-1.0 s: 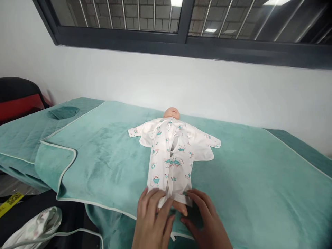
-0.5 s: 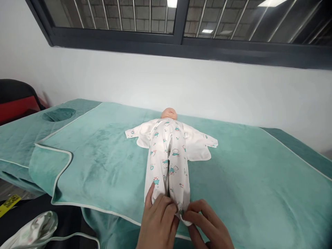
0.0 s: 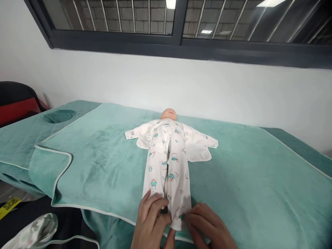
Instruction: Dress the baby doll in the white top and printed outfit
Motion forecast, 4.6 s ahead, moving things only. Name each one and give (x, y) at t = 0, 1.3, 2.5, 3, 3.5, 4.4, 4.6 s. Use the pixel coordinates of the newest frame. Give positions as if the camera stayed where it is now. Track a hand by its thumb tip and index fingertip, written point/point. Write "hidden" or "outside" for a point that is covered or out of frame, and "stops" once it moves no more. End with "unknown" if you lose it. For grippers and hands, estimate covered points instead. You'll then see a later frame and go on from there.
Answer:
white printed baby pants: (167, 170) (171, 172) (168, 168) (169, 168) (169, 169) (167, 186) (167, 186)
left hand: (170, 224)/(170, 228) (149, 198)/(153, 201) (157, 149)/(159, 141) (156, 150)/(157, 144) (152, 151)/(154, 153) (143, 154)/(148, 158) (138, 151)/(141, 151)
right hand: (191, 220)/(184, 221) (159, 120)/(160, 120) (170, 160)/(167, 155) (169, 161)/(166, 152) (172, 159)/(169, 154) (200, 171)/(186, 167) (207, 158)/(203, 152)

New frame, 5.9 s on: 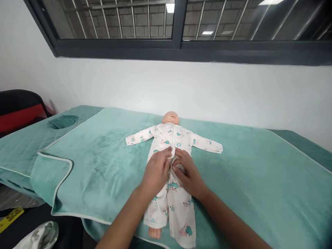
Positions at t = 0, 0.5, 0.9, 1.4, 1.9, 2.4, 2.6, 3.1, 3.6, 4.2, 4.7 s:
left hand: (167, 157)/(172, 155) (166, 168)/(176, 162) (148, 167)/(153, 157) (149, 165)/(153, 166) (174, 131)/(176, 139) (172, 121)/(173, 124) (172, 119)/(173, 122) (172, 122)/(173, 122) (174, 121)/(172, 123) (173, 124)/(172, 122) (172, 123)/(171, 120)
right hand: (175, 166)/(174, 168) (163, 140)/(164, 135) (169, 124)/(167, 126) (178, 126)/(177, 126) (172, 126)/(179, 128) (177, 122)/(176, 126) (174, 120)/(173, 123) (175, 121)/(174, 123) (173, 122)/(173, 124) (171, 126)/(170, 124) (174, 124)/(174, 124)

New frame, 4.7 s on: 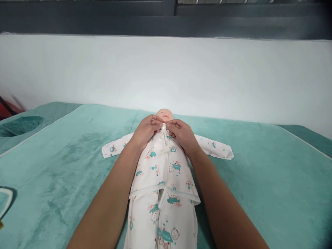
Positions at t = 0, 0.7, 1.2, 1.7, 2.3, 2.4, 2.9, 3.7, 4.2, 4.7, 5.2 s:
left hand: (165, 126)/(163, 121) (164, 126)/(165, 123) (163, 125)/(164, 123) (163, 126)/(164, 123) (164, 124)/(162, 123) (162, 124)/(161, 125) (163, 137)/(161, 140) (162, 134)/(164, 136) stops
right hand: (167, 127)/(167, 126) (168, 128)/(167, 129) (168, 129)/(166, 129) (168, 128)/(166, 128) (169, 127)/(166, 127) (169, 127)/(169, 129) (165, 144)/(173, 147) (165, 135)/(167, 139) stops

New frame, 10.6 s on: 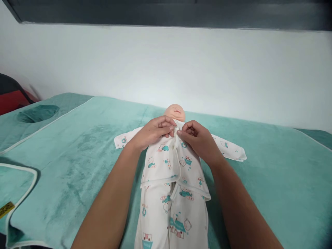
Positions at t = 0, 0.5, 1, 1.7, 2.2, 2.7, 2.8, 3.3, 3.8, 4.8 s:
left hand: (175, 127)/(176, 127) (176, 149)/(170, 150) (172, 147)/(171, 145) (173, 150)/(172, 147) (177, 154)/(173, 148) (179, 150)/(177, 146) (178, 152)/(177, 146) (179, 149)/(176, 144) (180, 149)/(178, 145) (173, 147)/(175, 142)
right hand: (179, 131)/(184, 135) (174, 154)/(184, 158) (173, 146)/(182, 155) (181, 146)/(187, 154) (178, 144)/(186, 153) (177, 146)/(187, 156) (178, 146)/(186, 155) (178, 144)/(188, 155) (180, 141)/(186, 153) (173, 154)/(181, 145)

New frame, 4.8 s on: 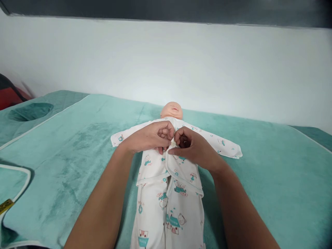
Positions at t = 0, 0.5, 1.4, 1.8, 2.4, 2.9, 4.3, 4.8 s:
left hand: (169, 145)/(172, 139) (174, 144)/(172, 140) (174, 143)/(174, 141) (174, 143)/(175, 141) (174, 143)/(177, 141) (172, 140)/(178, 135) (174, 139)/(184, 128) (173, 137)/(184, 126)
right hand: (170, 152)/(178, 143) (173, 146)/(179, 144) (173, 151)/(177, 145) (173, 149)/(178, 145) (176, 141)/(179, 145) (178, 136)/(177, 143) (187, 129)/(183, 133) (184, 128)/(180, 135)

